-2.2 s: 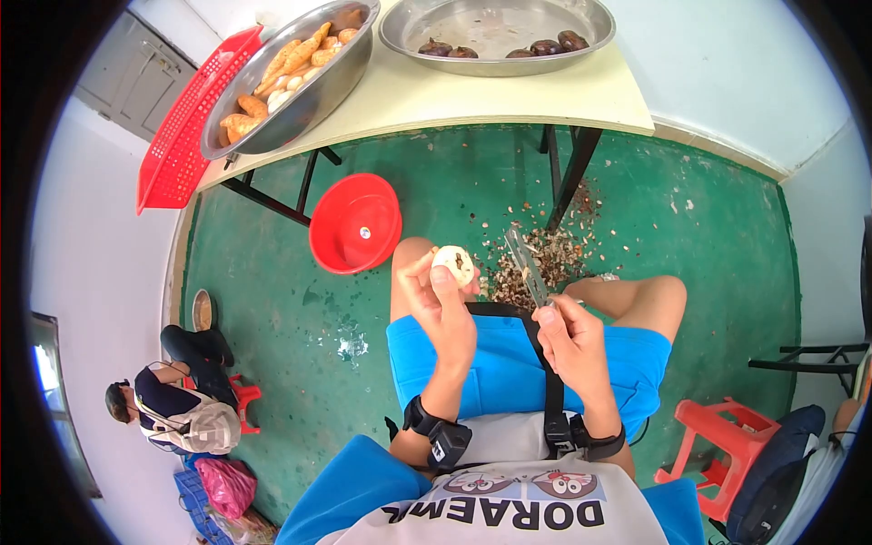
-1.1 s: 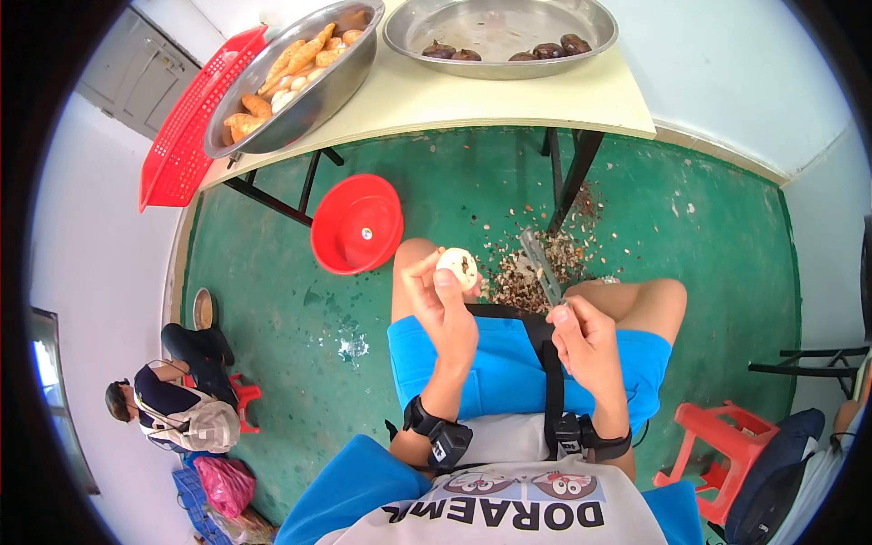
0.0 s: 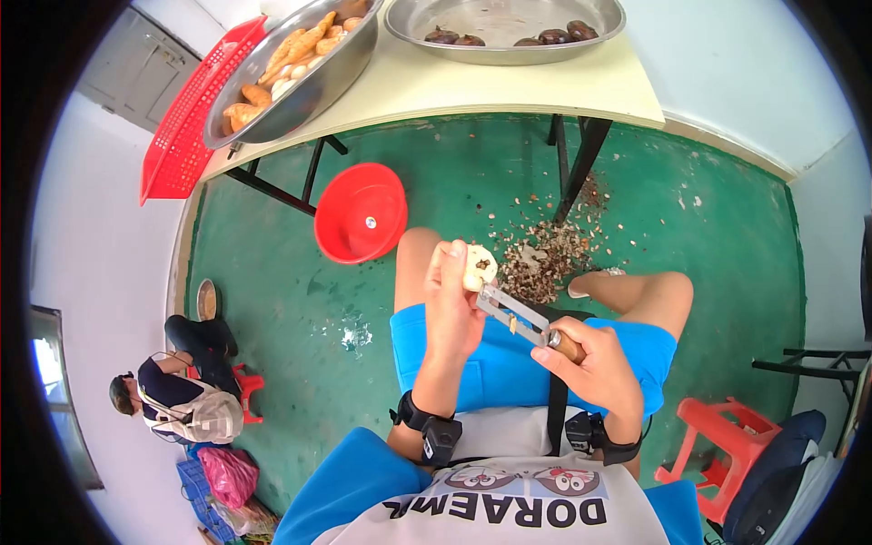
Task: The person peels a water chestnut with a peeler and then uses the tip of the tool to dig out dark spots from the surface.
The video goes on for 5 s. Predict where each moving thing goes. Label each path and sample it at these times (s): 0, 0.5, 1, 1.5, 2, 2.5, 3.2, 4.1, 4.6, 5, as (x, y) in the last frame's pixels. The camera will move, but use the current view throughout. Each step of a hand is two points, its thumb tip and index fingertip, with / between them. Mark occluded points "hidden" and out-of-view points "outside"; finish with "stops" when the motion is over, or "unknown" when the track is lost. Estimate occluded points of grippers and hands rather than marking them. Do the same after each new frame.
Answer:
peeled white water chestnut: (477, 267) (475, 268) (477, 270) (471, 264) (467, 258) (544, 284) (539, 280) (516, 266) (539, 287) (541, 267)
metal peeler with wooden handle: (529, 323) (527, 325) (532, 328) (527, 323) (536, 295) (592, 274) (624, 273) (593, 258) (598, 252) (635, 244)
left hand: (453, 241)/(466, 255) (455, 245)/(462, 258) (467, 252)/(464, 252) (464, 255)/(459, 252) (441, 243)/(455, 240) (543, 282)/(535, 262) (537, 268)/(536, 262) (523, 258)/(520, 244) (528, 258)/(564, 265) (528, 243)/(565, 254)
right hand: (536, 354)/(553, 347) (534, 356)/(553, 353) (539, 359)/(556, 355) (532, 356)/(551, 355) (537, 332)/(554, 322) (561, 306)/(565, 297) (575, 298)/(578, 301) (593, 293)/(607, 280) (573, 275)/(577, 270) (599, 262)/(598, 257)

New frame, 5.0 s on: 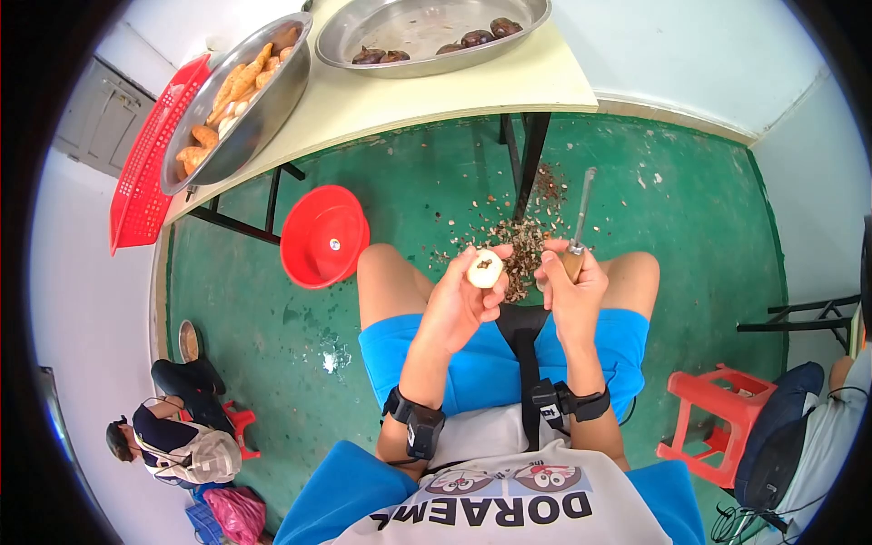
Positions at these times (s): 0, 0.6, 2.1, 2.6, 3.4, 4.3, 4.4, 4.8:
peeled white water chestnut: (485, 268) (462, 267) (408, 273) (413, 270) (408, 270) (407, 266) (408, 266) (409, 273)
metal peeler with wooden handle: (579, 232) (551, 236) (464, 316) (468, 310) (460, 312) (465, 312) (466, 312) (505, 253)
left hand: (468, 247)/(509, 252) (439, 242)/(476, 259) (373, 254)/(404, 256) (384, 252)/(412, 259) (369, 251)/(406, 252) (382, 258)/(396, 257) (389, 259)/(394, 252) (380, 267)/(393, 258)
right hand: (543, 255)/(543, 250) (528, 270)/(532, 263) (474, 347)/(483, 329) (479, 338)/(485, 323) (472, 341)/(482, 324) (476, 344)/(485, 335) (477, 344)/(488, 337) (501, 293)/(508, 293)

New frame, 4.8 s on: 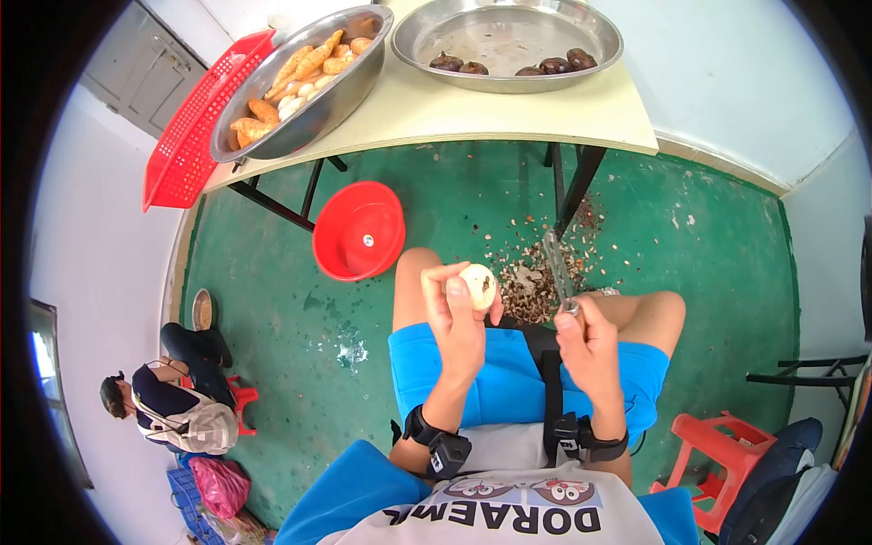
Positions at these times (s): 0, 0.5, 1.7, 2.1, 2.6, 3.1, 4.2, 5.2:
peeled white water chestnut: (477, 286) (475, 285) (475, 276) (478, 275) (477, 277) (480, 280) (521, 294) (549, 311)
metal peeler with wooden handle: (561, 279) (520, 328) (524, 326) (521, 331) (523, 331) (522, 336) (590, 298) (583, 294)
left hand: (451, 276)/(461, 268) (438, 269)/(464, 263) (447, 268)/(469, 249) (455, 272)/(485, 243) (455, 274)/(470, 243) (462, 283)/(474, 255) (500, 280)/(516, 262) (548, 302)/(554, 290)
right hand: (553, 316)/(557, 316) (528, 360)/(539, 356) (530, 359)/(537, 350) (529, 361)/(541, 354) (532, 362)/(542, 357) (532, 366)/(541, 365) (548, 330)/(557, 322) (559, 318)/(566, 309)

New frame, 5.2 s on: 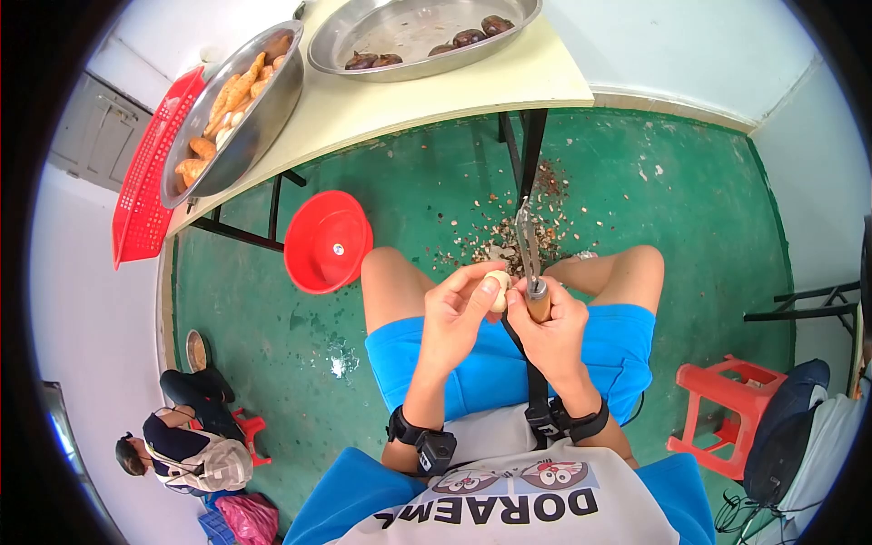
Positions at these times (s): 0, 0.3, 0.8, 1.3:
peeled white water chestnut: (497, 289) (486, 283) (471, 270) (451, 270)
metal peeler with wooden handle: (531, 264) (572, 249) (561, 251) (546, 251)
left hand: (492, 280)/(500, 266) (467, 266)/(491, 256) (443, 257)/(475, 246) (421, 257)/(458, 240)
right hand: (509, 295)/(515, 284) (534, 277)/(537, 275) (529, 281)/(535, 285) (529, 286)/(542, 277)

